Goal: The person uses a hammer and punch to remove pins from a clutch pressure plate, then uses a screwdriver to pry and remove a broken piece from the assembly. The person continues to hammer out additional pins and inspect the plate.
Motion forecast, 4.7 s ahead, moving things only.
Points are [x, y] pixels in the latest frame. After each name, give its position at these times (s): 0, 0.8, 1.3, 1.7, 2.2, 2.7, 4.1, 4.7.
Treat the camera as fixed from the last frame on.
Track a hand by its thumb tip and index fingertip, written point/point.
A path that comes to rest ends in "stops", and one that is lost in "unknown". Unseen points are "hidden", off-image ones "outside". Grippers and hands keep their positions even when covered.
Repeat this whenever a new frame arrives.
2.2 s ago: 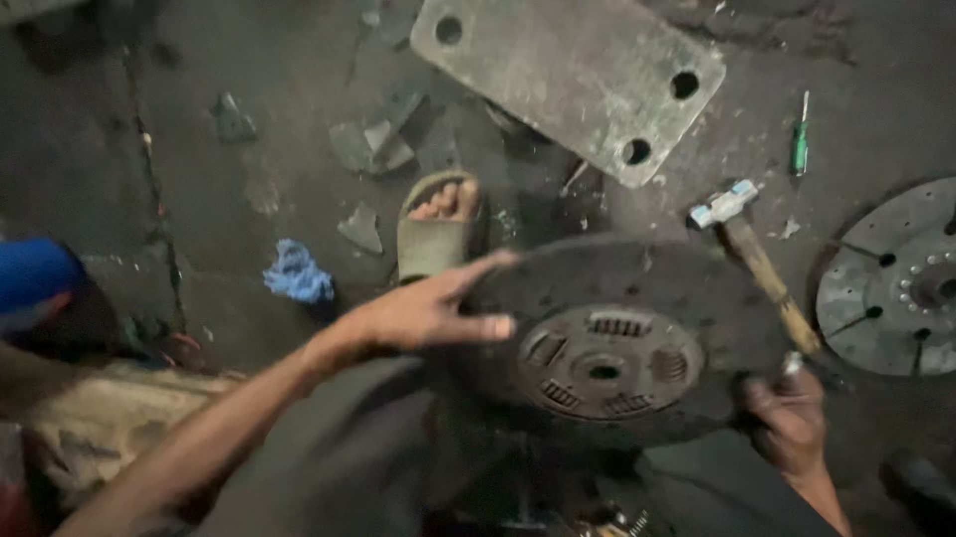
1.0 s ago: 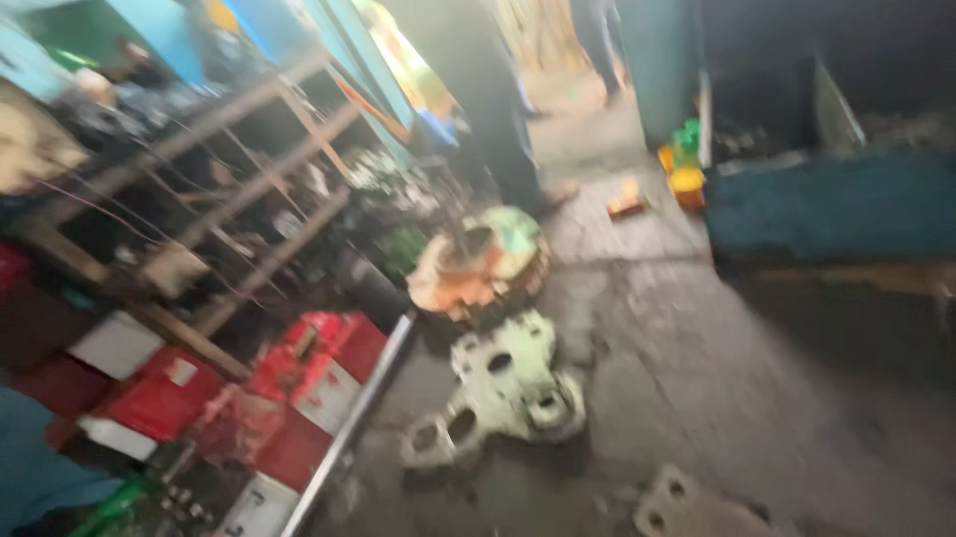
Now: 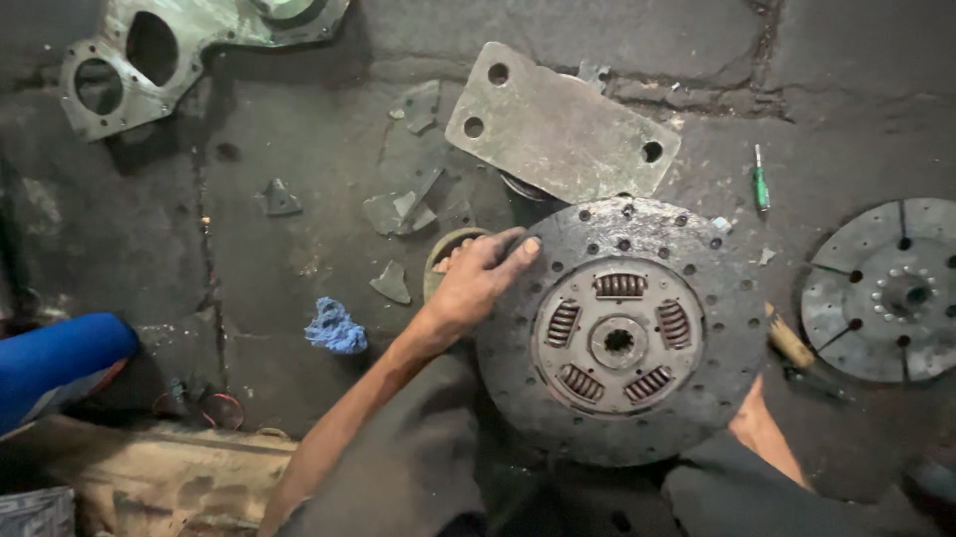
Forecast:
steel punch: hidden [692, 213] [670, 189] [669, 197] [655, 181] [654, 200] [673, 200] [670, 213]
left hand: [535, 248]/[530, 243] [528, 241]/[514, 231] [530, 242]/[526, 243] [531, 244]/[518, 238] [529, 242]/[522, 237] [520, 242]/[514, 237] [530, 244]/[520, 232] [533, 248]/[514, 230]
right hand: [714, 312]/[710, 307] [728, 211]/[721, 199] [672, 187]/[672, 177] [681, 185]/[674, 173] [673, 174]/[658, 161] [665, 187]/[656, 180] [668, 194]/[688, 183] [664, 203]/[681, 194]

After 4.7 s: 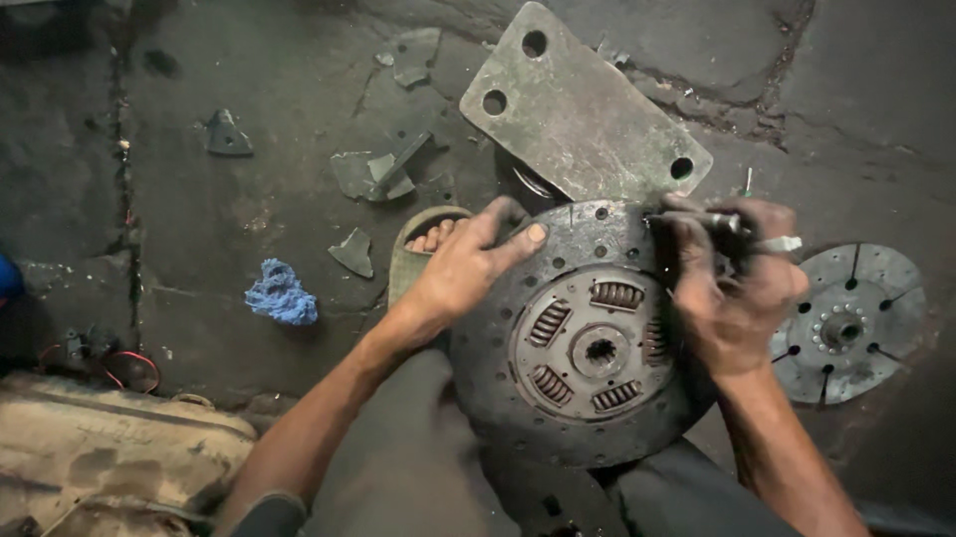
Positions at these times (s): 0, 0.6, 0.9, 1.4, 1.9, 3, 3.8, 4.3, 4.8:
clutch disc with springs: [596, 345] [591, 346] [594, 341] [590, 340] [592, 330] [598, 326] [601, 329] stops
steel punch: [695, 219] [704, 229] [693, 212] [706, 231] hidden [695, 196] stops
wooden-handled hammer: [776, 349] [776, 349] [776, 349] [776, 349] [761, 276] [845, 304] outside [935, 327] [893, 330]
left hand: [538, 231]/[514, 205] [535, 237]/[515, 217] [541, 227]/[518, 206] [530, 217]/[511, 202] [529, 214]/[518, 215] [539, 211]/[539, 219] [538, 213]/[538, 226] [541, 212]/[531, 214] [546, 210]/[537, 213]
right hand: [695, 208]/[715, 202] [710, 226]/[736, 217] [712, 225]/[732, 218] [712, 219]/[723, 214] [722, 280]/[749, 273] [679, 321]/[702, 244] [846, 247]/[768, 254] [838, 260]/[768, 246] [790, 245]/[720, 270]

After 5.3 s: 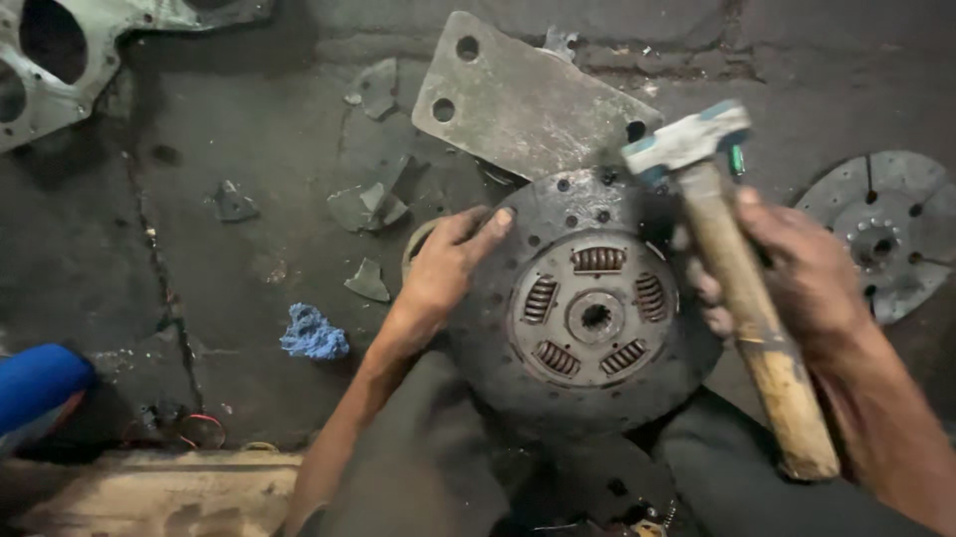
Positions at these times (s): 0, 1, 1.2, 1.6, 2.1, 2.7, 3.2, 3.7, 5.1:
wooden-handled hammer: [732, 265] [729, 270] [755, 231] [672, 256] [716, 238] [732, 229] [663, 276] [669, 253] [755, 212]
left hand: [512, 214]/[518, 221] [508, 218]/[511, 232] [507, 211]/[506, 222] [504, 224]/[496, 239] [498, 225]/[492, 230] [501, 217]/[491, 238] [497, 220]/[498, 232] [498, 213]/[502, 223] [495, 218]/[500, 235]
right hand: [761, 201]/[705, 237] [729, 206]/[695, 248] [725, 232]/[734, 206] [666, 273]/[688, 243] [721, 249]/[731, 237] [719, 201]/[722, 223] [657, 267]/[673, 234] [663, 258]/[656, 218] [745, 188]/[725, 186]

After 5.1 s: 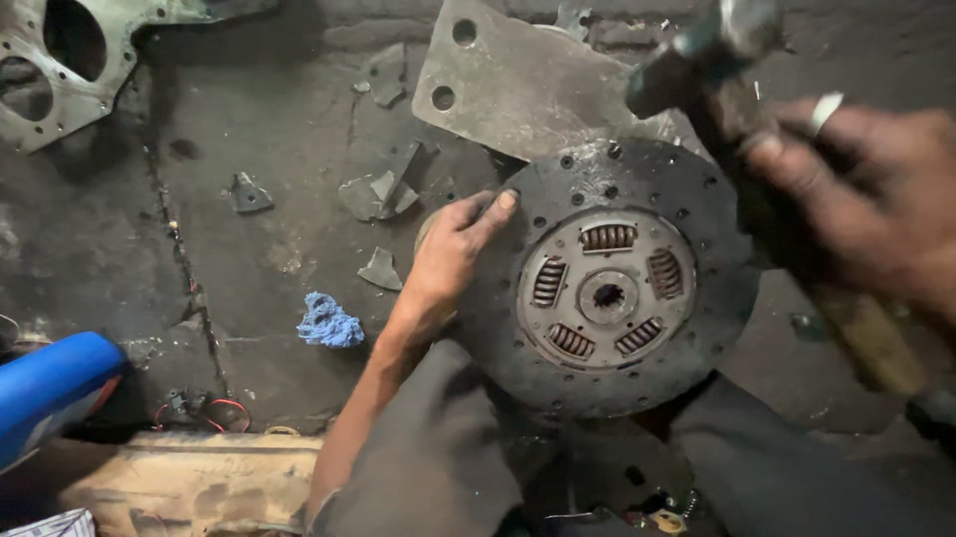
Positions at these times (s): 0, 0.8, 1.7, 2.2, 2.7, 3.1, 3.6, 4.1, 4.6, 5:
wooden-handled hammer: [777, 186] [706, 136] [764, 171] [759, 218] [790, 287] stops
small green screwdriver: [764, 116] [764, 116] [764, 116] [764, 116] [783, 120] [798, 177] [687, 193] [631, 198] [616, 193] [613, 195]
left hand: [504, 202]/[510, 219] [503, 194]/[500, 197] [512, 198]/[501, 200] [507, 204]/[499, 225] [505, 204]/[505, 211] [502, 202]/[503, 218] [509, 199]/[495, 223] [509, 201]/[493, 209] [503, 202]/[493, 209] [508, 202]/[495, 198]
right hand: [766, 161]/[745, 161] [731, 132]/[742, 144] [710, 131]/[745, 169] [753, 228]/[775, 225] [743, 131]/[767, 123] [700, 190]/[698, 157] [674, 192]/[691, 186] [670, 193]/[662, 179] [640, 212]/[644, 193] [634, 203]/[629, 183]

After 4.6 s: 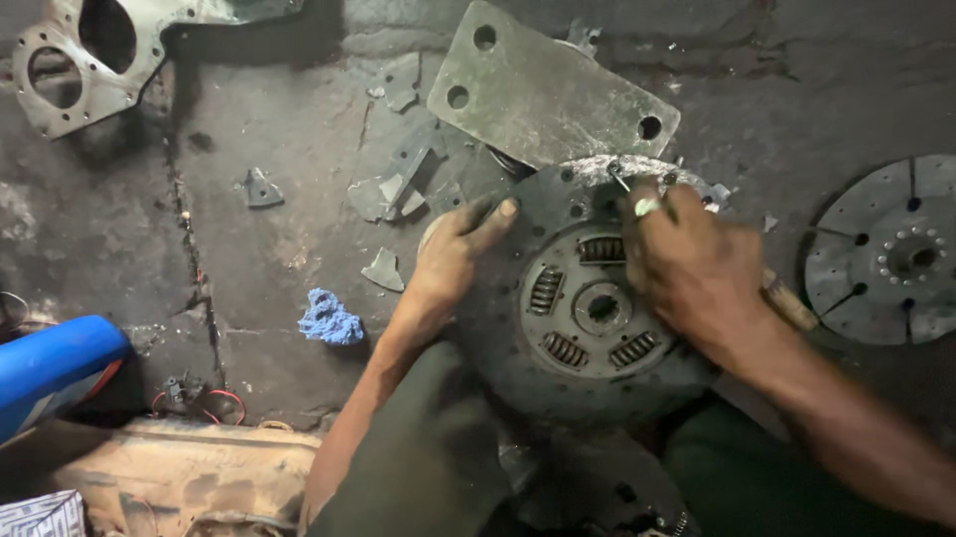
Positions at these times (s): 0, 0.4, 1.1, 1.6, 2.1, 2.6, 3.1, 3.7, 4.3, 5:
clutch disc with springs: [602, 303] [611, 300] [615, 292] [620, 291] [619, 288] [621, 281] [635, 265] [617, 280] stops
small green screwdriver: [624, 185] [626, 185] [633, 165] [645, 160] [626, 154] hidden hidden hidden [704, 120] [657, 122]
left hand: [513, 205]/[502, 211] [517, 204]/[504, 201] [519, 200]/[516, 221] [523, 201]/[519, 233] [522, 199]/[517, 236] [516, 199]/[525, 217] [507, 207]/[526, 209] [513, 191]/[511, 212] [517, 192]/[507, 200] [511, 191]/[503, 198]
right hand: [647, 222]/[652, 202] [641, 212]/[638, 193] [655, 211]/[651, 184] [662, 204]/[663, 169] [646, 212]/[641, 166] [607, 212]/[615, 165] [534, 161]/[563, 135] [550, 72]/[538, 59] [689, 128]/[697, 104] [698, 130]/[667, 106]

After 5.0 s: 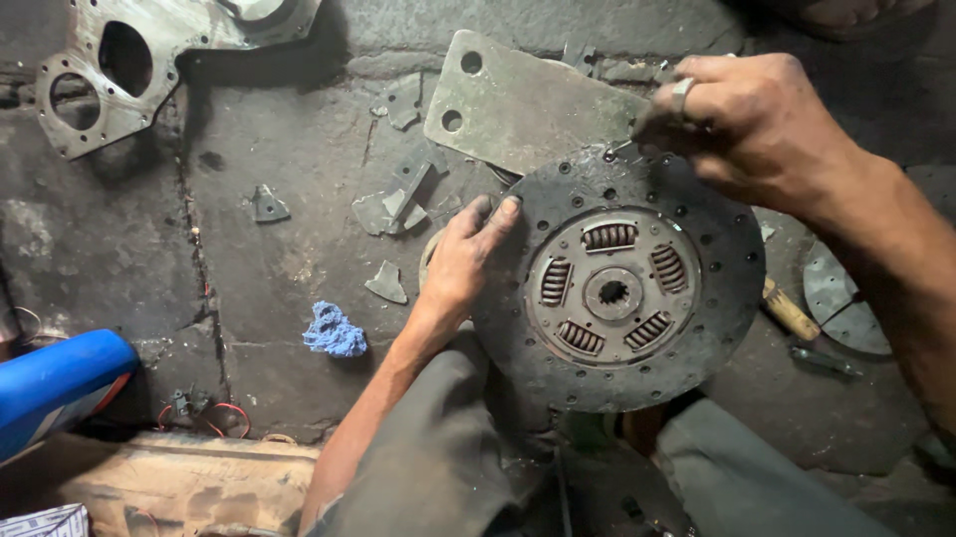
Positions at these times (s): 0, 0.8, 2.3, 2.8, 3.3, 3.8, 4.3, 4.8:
small green screwdriver: [642, 137] [639, 134] [649, 140] [628, 156] [610, 166] [632, 162] [628, 161] [631, 146]
left hand: [509, 206]/[504, 214] [509, 204]/[490, 200] [511, 200]/[488, 198] [510, 200]/[482, 194] [508, 201]/[505, 200] [508, 202]/[493, 204] [515, 202]/[521, 207] [513, 201]/[515, 221]
right hand: [681, 144]/[651, 123] [641, 138]/[645, 126] [642, 148]/[652, 133] [634, 154]/[685, 157] [617, 182]/[645, 185] [633, 178]/[662, 176] [626, 175]/[657, 189] [638, 149]/[656, 139]

